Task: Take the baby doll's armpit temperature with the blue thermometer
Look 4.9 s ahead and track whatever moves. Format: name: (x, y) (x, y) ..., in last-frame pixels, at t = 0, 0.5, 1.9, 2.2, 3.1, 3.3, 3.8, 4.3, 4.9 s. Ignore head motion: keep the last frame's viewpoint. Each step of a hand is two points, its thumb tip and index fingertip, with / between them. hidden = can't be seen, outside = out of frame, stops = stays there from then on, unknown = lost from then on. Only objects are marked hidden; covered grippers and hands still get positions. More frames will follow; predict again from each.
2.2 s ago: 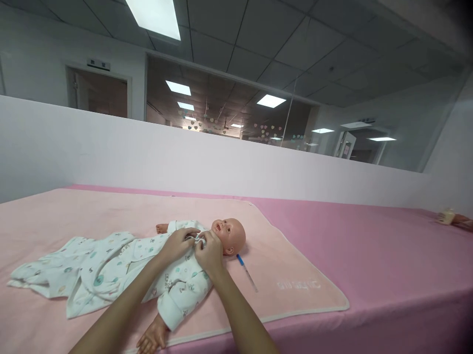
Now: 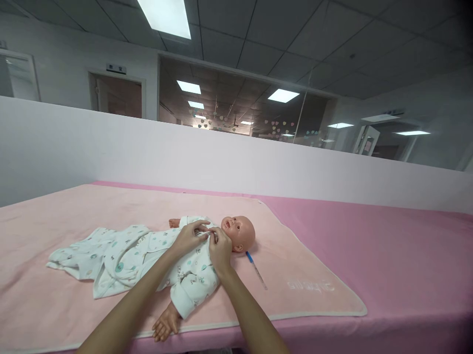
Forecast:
white patterned baby onesie: (148, 259) (145, 260) (146, 257) (144, 257) (143, 249) stops
left hand: (207, 234)/(211, 224) (205, 234)/(211, 226) (204, 243)/(209, 231) (188, 249)/(196, 233) (186, 238)/(185, 239) (186, 238)/(189, 235) (186, 238)/(190, 239) (187, 238)/(189, 242) (187, 235)/(189, 240)
right hand: (215, 234)/(207, 232) (214, 233)/(207, 232) (211, 238)/(202, 236) (194, 242)/(189, 242) stops

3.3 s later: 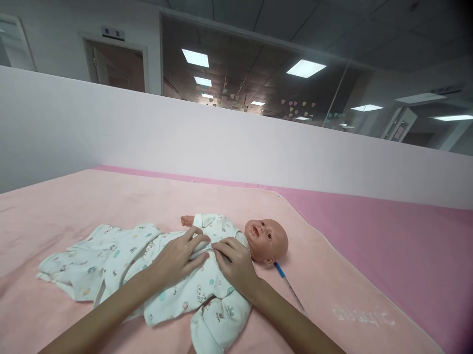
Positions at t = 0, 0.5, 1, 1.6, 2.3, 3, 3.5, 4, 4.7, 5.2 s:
blue-tipped thermometer: (289, 285) (289, 285) (289, 285) (289, 285) (289, 285) (289, 285) (289, 285) (289, 285) (289, 285) (278, 295)
left hand: (206, 252)/(209, 246) (206, 252)/(210, 249) (207, 251)/(209, 254) (207, 248)/(208, 252) (185, 277)/(185, 260) (186, 264)/(188, 258) (184, 263)/(186, 263) (183, 260)/(185, 264) (191, 263)/(193, 258) (226, 273)/(234, 254)
right hand: (218, 250)/(210, 249) (217, 250)/(209, 250) (216, 251)/(209, 251) (217, 253)/(210, 253) (190, 265)/(187, 256) (193, 255)/(193, 255) stops

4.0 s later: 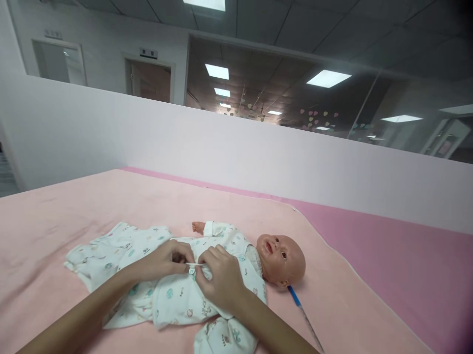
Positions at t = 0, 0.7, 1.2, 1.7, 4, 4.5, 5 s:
blue-tipped thermometer: (305, 317) (305, 317) (289, 328) (267, 345) (305, 304) (302, 312) (302, 312)
left hand: (191, 269)/(192, 273) (199, 273)/(200, 267) (235, 292)/(244, 270) (252, 334)/(269, 334) unknown

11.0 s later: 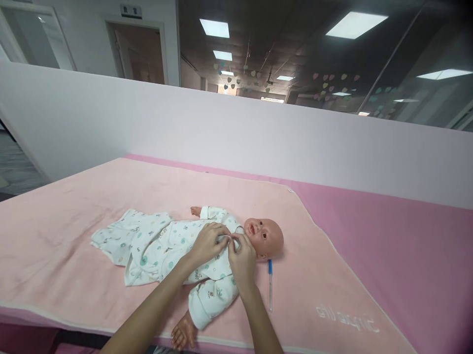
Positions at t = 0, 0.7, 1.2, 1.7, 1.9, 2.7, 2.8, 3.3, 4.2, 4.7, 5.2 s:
blue-tipped thermometer: (271, 285) (271, 285) (271, 285) (271, 285) (271, 285) (271, 285) (271, 285) (271, 285) (271, 285) (271, 285) (264, 241)
left hand: (228, 237)/(232, 238) (227, 239)/(232, 237) (213, 229)/(215, 236) (210, 241)/(212, 244) (208, 240)/(211, 242) (192, 246)/(193, 246) (186, 249)/(190, 249) (186, 250)/(189, 248) (186, 249)/(189, 249) (224, 231)/(228, 222) (220, 213)/(223, 219)
right hand: (234, 239)/(229, 236) (233, 241)/(230, 235) (237, 243)/(234, 242) (234, 243)/(232, 243) (234, 243)/(231, 243) (237, 243)/(235, 242) (237, 243)/(235, 242) (235, 242)/(233, 243) (285, 303)/(284, 300) (269, 307)/(273, 306) (280, 251)/(284, 247)

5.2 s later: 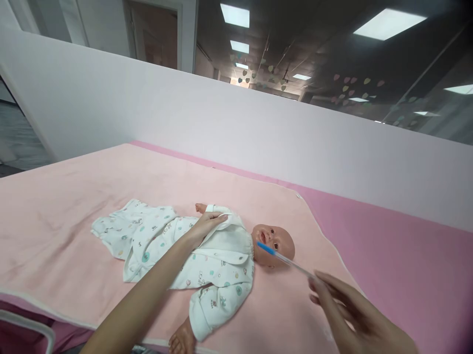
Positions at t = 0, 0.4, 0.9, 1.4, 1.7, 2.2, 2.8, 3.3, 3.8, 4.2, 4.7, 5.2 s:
left hand: (229, 216)/(231, 222) (230, 218)/(231, 226) (236, 225)/(236, 230) (220, 216)/(225, 207) (222, 212)/(226, 205) (223, 223)/(223, 213) (222, 220)/(222, 211) stops
right hand: (300, 271)/(302, 265) (237, 224)/(231, 230) (239, 229)/(235, 230) (239, 227)/(234, 228) (236, 230)/(230, 229) (234, 232)/(227, 223) (242, 250)/(236, 246) (286, 221)/(279, 228) (285, 231)/(274, 231) (286, 231)/(272, 232) (286, 231)/(275, 232) (285, 233)/(278, 235)

